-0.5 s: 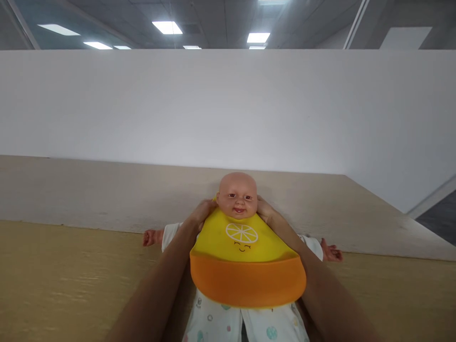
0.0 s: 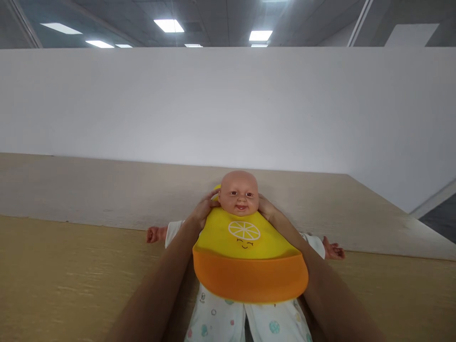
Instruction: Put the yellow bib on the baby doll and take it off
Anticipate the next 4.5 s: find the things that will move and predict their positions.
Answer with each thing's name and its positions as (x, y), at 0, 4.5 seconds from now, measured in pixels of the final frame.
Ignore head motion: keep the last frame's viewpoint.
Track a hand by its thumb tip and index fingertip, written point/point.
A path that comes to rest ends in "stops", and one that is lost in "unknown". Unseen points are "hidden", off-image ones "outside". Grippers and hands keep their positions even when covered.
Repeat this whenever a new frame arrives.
left hand: (222, 207)/(223, 189) (222, 193)/(228, 194)

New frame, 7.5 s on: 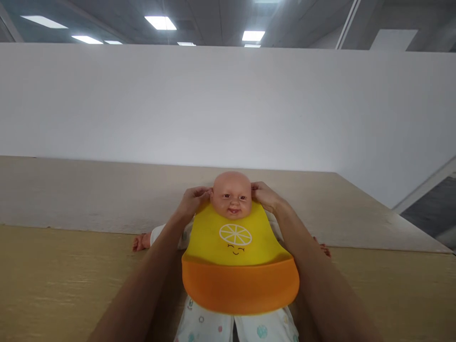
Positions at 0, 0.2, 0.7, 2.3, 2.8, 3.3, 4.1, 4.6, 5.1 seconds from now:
yellow and orange bib: (238, 258) (238, 257) (235, 254) (232, 246) (230, 240) (227, 233) (229, 234) (227, 232) (233, 242)
left hand: (215, 194)/(217, 194) (216, 194)/(216, 195) (217, 192)/(217, 196) (212, 197)/(216, 201) (211, 216)/(213, 207) (205, 211)/(203, 212) (208, 211)/(209, 205) (207, 209)/(209, 208) (199, 282)/(210, 267)
right hand: (245, 198)/(239, 195) (245, 198)/(241, 196) (244, 196)/(241, 196) (247, 202)/(246, 206) (260, 222)/(255, 214) (259, 225)/(257, 218) (259, 223)/(253, 211) (256, 220)/(251, 212) (279, 265)/(279, 245)

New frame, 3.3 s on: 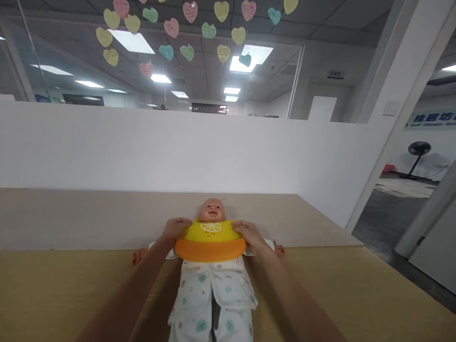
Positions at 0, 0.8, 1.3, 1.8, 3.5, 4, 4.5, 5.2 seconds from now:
left hand: (194, 223)/(193, 224) (196, 221)/(197, 218) (196, 221)/(197, 220) (190, 268)/(198, 257) (170, 310)/(176, 298) (168, 303)/(175, 291) (166, 312)/(165, 299) unknown
right hand: (233, 228)/(232, 225) (233, 227)/(229, 220) (232, 226)/(228, 222) (243, 251)/(246, 242) (247, 295)/(244, 281) (248, 305)/(245, 283) stops

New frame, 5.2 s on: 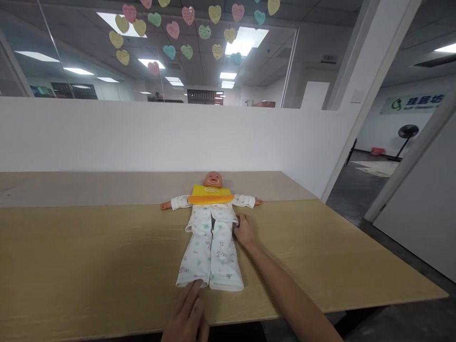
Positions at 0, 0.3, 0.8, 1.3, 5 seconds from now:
right hand: (234, 225)/(234, 217) (235, 225)/(234, 218) (235, 225)/(234, 218) (235, 224)/(234, 218) (224, 180)/(220, 185)

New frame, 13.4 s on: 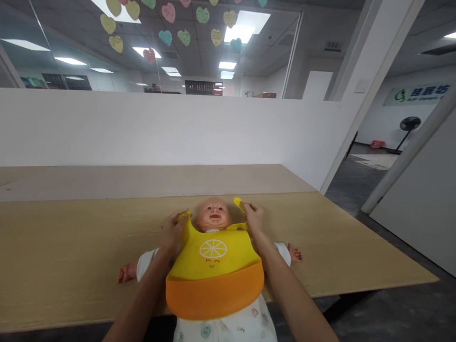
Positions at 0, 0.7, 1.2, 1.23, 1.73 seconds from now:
yellow and orange bib: (214, 270) (213, 269) (284, 247) (287, 244) (291, 197)
left hand: (189, 215)/(189, 212) (199, 223)/(198, 208) (176, 284)/(178, 291) (177, 286)/(179, 295) (176, 283)/(185, 283)
right hand: (242, 203)/(242, 207) (217, 215)/(219, 216) (281, 161)/(290, 160) (284, 158)/(295, 156) (280, 142)/(289, 141)

